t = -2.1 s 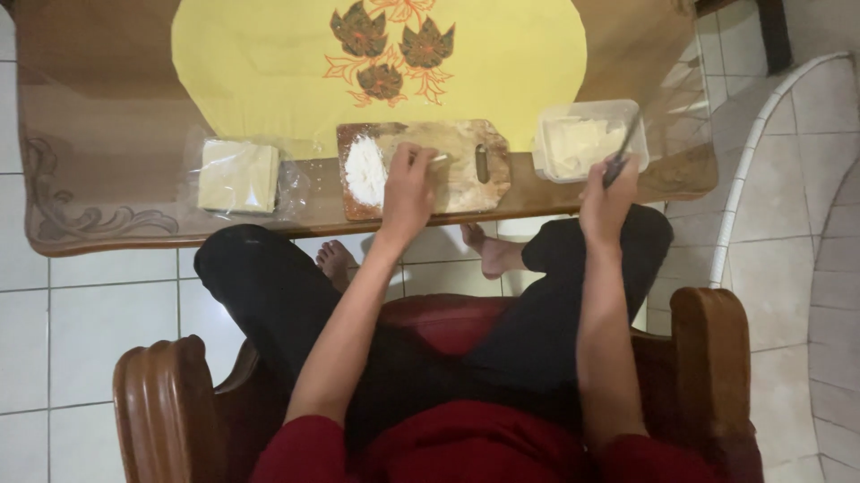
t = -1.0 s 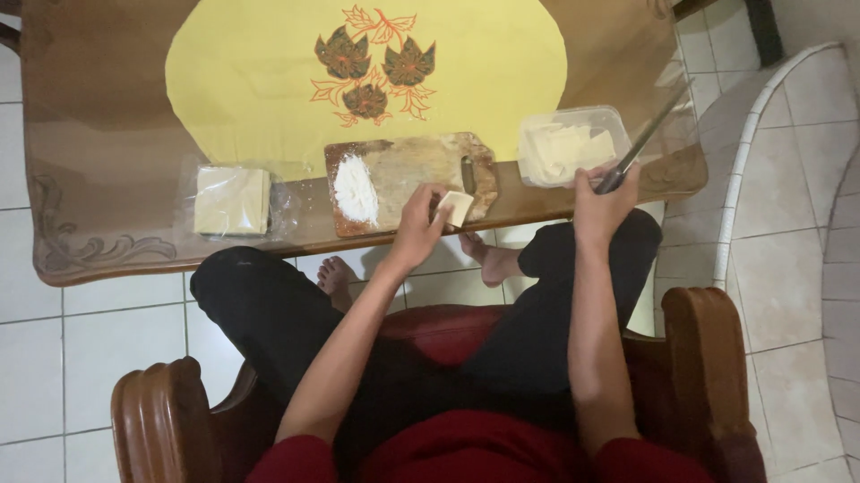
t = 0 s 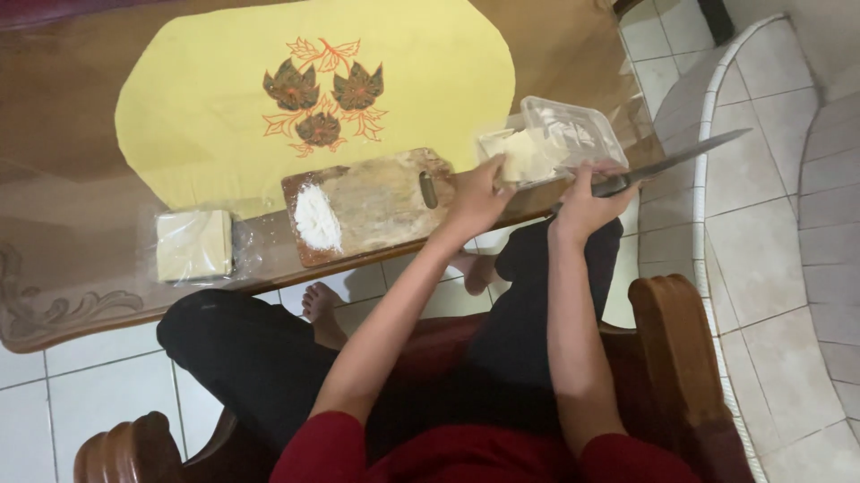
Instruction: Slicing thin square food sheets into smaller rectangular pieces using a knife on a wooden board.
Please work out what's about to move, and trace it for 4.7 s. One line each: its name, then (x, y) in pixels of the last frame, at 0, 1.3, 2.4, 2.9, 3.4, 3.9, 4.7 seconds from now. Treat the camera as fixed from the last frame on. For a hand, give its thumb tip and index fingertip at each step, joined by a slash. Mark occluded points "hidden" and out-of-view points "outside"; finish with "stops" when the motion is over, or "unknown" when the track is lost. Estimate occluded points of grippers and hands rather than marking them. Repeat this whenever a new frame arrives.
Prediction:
dark-handled kitchen knife: (665, 164) (595, 148) (557, 143) (552, 144) (557, 143) (568, 153) (438, 200)
clear plastic container lid: (575, 136) (531, 144) stops
left hand: (515, 191)/(509, 161) (286, 221)/(287, 207) (264, 248)/(246, 245) (260, 241)/(231, 243) (262, 237)/(230, 241) (262, 240)/(231, 240) (234, 228)/(219, 213)
right hand: (577, 160)/(601, 176) (542, 168)/(553, 176) (524, 180)/(531, 177) (525, 179)/(531, 177) (526, 179)/(531, 176) (536, 175)/(542, 180) (426, 220)/(440, 222)

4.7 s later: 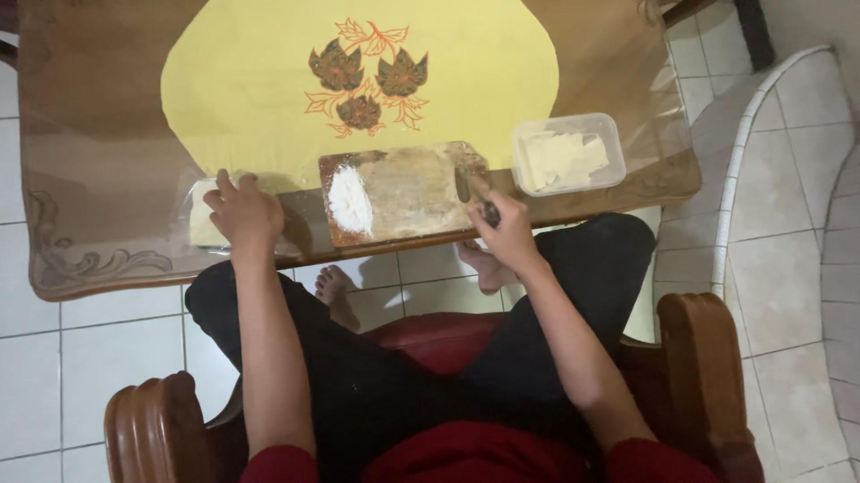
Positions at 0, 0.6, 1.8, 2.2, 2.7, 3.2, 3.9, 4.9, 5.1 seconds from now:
dark-handled kitchen knife: (476, 192) (444, 197) (452, 194) (452, 196) (455, 196) (468, 194) (459, 181) (490, 160) (493, 160)
thin square dough sheet: (210, 215) (210, 215) (209, 213) (212, 219) (255, 234) (353, 217) (393, 207) (416, 202) (420, 200)
left hand: (264, 200)/(251, 183) (253, 200)/(253, 186) (240, 199)/(240, 196) (250, 206)/(248, 210) (246, 202)/(245, 206) (323, 166)/(314, 163) (373, 170)/(371, 158) (404, 165)/(415, 153) (404, 164)/(411, 154)
right hand: (461, 211)/(475, 214) (456, 220)/(470, 224) (464, 217)/(477, 221) (464, 218)/(476, 221) (464, 216)/(476, 220) (457, 211)/(473, 220) (424, 217)/(444, 220) (454, 192)/(471, 202) (456, 191)/(473, 201)

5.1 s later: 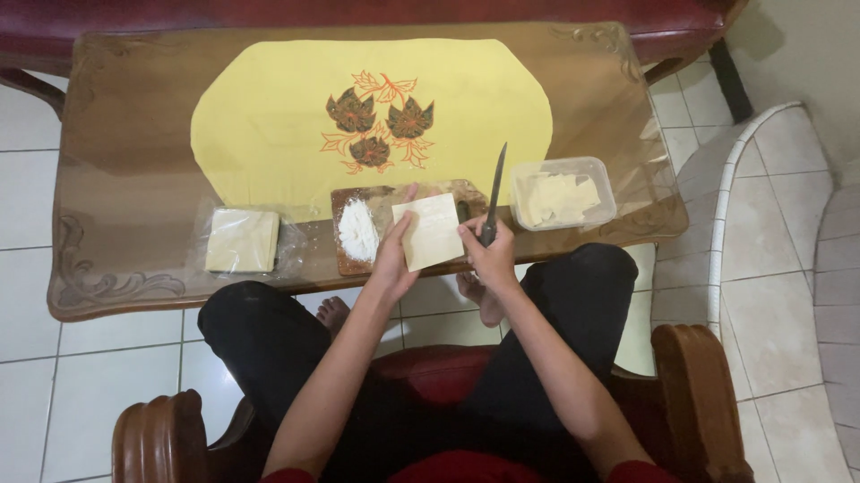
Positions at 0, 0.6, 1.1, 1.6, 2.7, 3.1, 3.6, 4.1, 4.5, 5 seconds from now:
dark-handled kitchen knife: (493, 199) (497, 201) (487, 202) (418, 239) (439, 224) (422, 232) (421, 236) (420, 236) (422, 235) (433, 230)
thin square dough sheet: (430, 231) (430, 236) (412, 228) (410, 223) (411, 228) stops
left hand: (413, 200)/(418, 192) (417, 208)/(431, 202) (403, 214)/(410, 204) (408, 230)/(418, 201) (422, 225)/(427, 202) (414, 225)/(422, 202) (416, 230)/(423, 212) (412, 233)/(413, 213) (412, 239)/(415, 222) (412, 238)/(415, 221)
right hand: (459, 226)/(475, 236) (464, 226)/(478, 236) (459, 232)/(476, 242) (433, 250)/(433, 277) (451, 233)/(453, 256) (438, 245)/(446, 273) (438, 246)/(450, 272) (433, 247)/(445, 273) (432, 247)/(447, 271) (435, 237)/(450, 268)

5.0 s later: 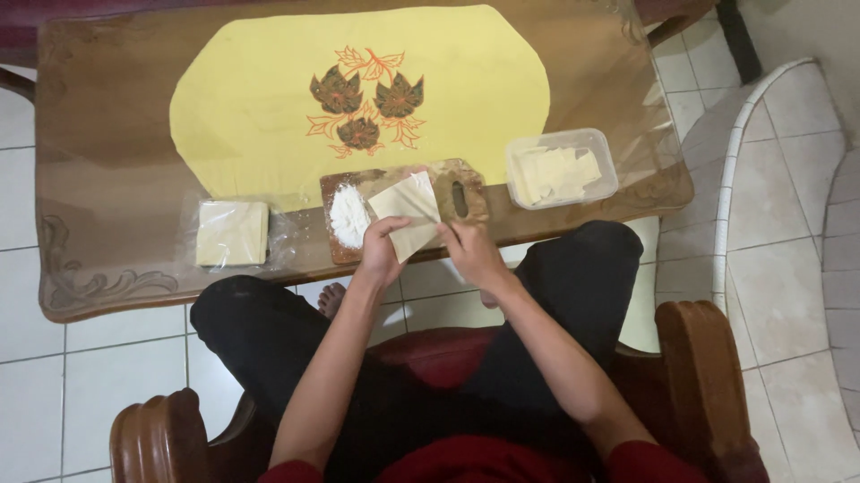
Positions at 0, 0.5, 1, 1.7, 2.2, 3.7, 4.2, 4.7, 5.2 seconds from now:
dark-handled kitchen knife: (429, 216) (419, 216) (408, 223) (437, 204) (425, 218) (407, 214) (423, 204) (413, 214) (441, 209)
left hand: (408, 225)/(411, 206) (402, 210)/(408, 187) (396, 196)/(404, 170) (403, 211)/(385, 161) (392, 198)/(393, 170) (405, 217)/(410, 201) (403, 217)/(408, 202) (403, 216)/(409, 201) (392, 205)/(395, 183)
right hand: (431, 223)/(447, 254) (433, 232)/(445, 257) (423, 239)/(437, 261) (441, 221)/(449, 247) (428, 225)/(434, 255) (415, 226)/(427, 247) (429, 214)/(440, 243) (421, 228)/(432, 253) (439, 220)/(447, 246)

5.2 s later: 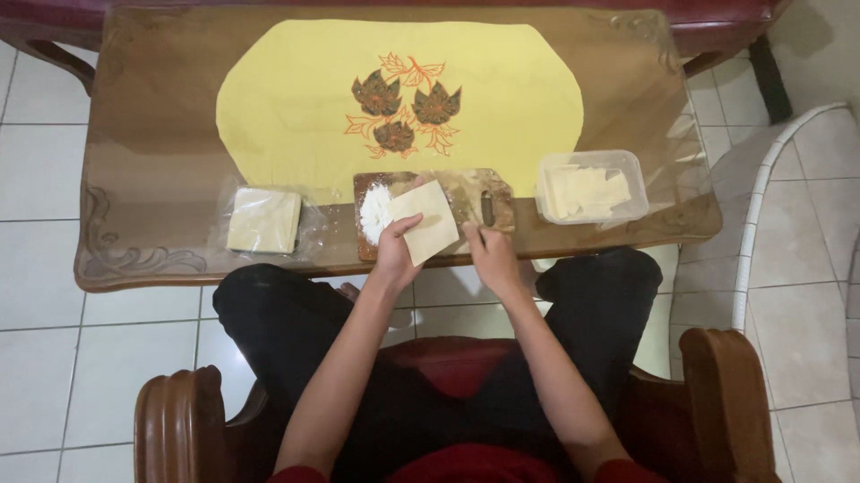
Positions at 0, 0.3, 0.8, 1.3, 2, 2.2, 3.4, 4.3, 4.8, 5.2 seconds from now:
dark-handled kitchen knife: (469, 217) (451, 216) (456, 216) (440, 216) (457, 210) (434, 219) (438, 214) (448, 211) (431, 214) (441, 212)
left hand: (423, 209)/(427, 188) (421, 201)/(425, 181) (422, 207)/(426, 191) (421, 209)/(426, 194) (421, 212)/(424, 195) (425, 217)/(430, 200) (418, 202)/(426, 186) (415, 186)/(429, 171) (421, 195)/(434, 181) (424, 208)/(433, 195)
right hand: (466, 228)/(471, 255) (459, 228)/(466, 256) (458, 233)/(460, 266) (449, 230)/(454, 262) (452, 224)/(457, 257) (444, 233)/(448, 261) (447, 232)/(455, 260) (451, 224)/(463, 254) (441, 228)/(449, 252) (450, 228)/(457, 255)

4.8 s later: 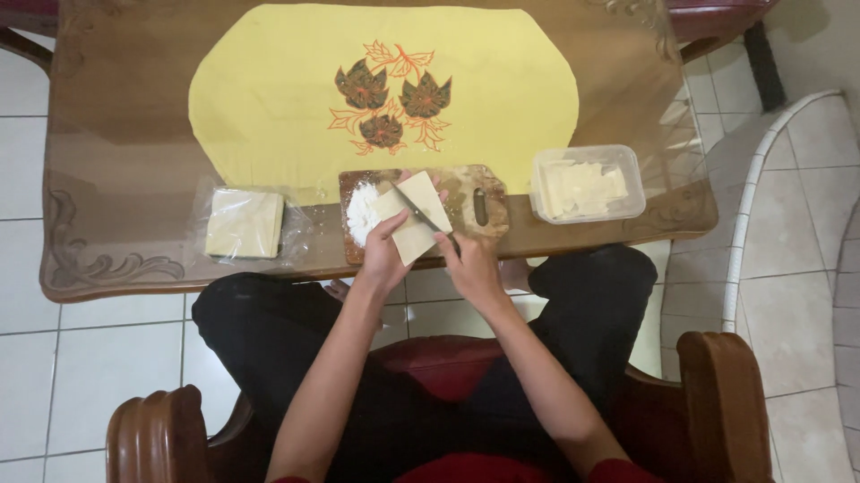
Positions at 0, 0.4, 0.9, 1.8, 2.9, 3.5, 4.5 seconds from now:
dark-handled kitchen knife: (422, 216) (432, 213) (455, 212) (455, 206) (447, 217) (444, 229) (456, 218)
left hand: (411, 199)/(424, 182) (414, 210)/(423, 195) (403, 201)/(414, 184) (400, 207)/(398, 167) (393, 198)/(396, 176) (395, 198)/(398, 174) (407, 217)/(411, 197)
right hand: (433, 231)/(442, 255) (442, 230)/(449, 258) (452, 223)/(458, 259) (464, 223)/(457, 265) (457, 232)/(447, 252) (448, 239)/(438, 252) (454, 232)/(448, 241)

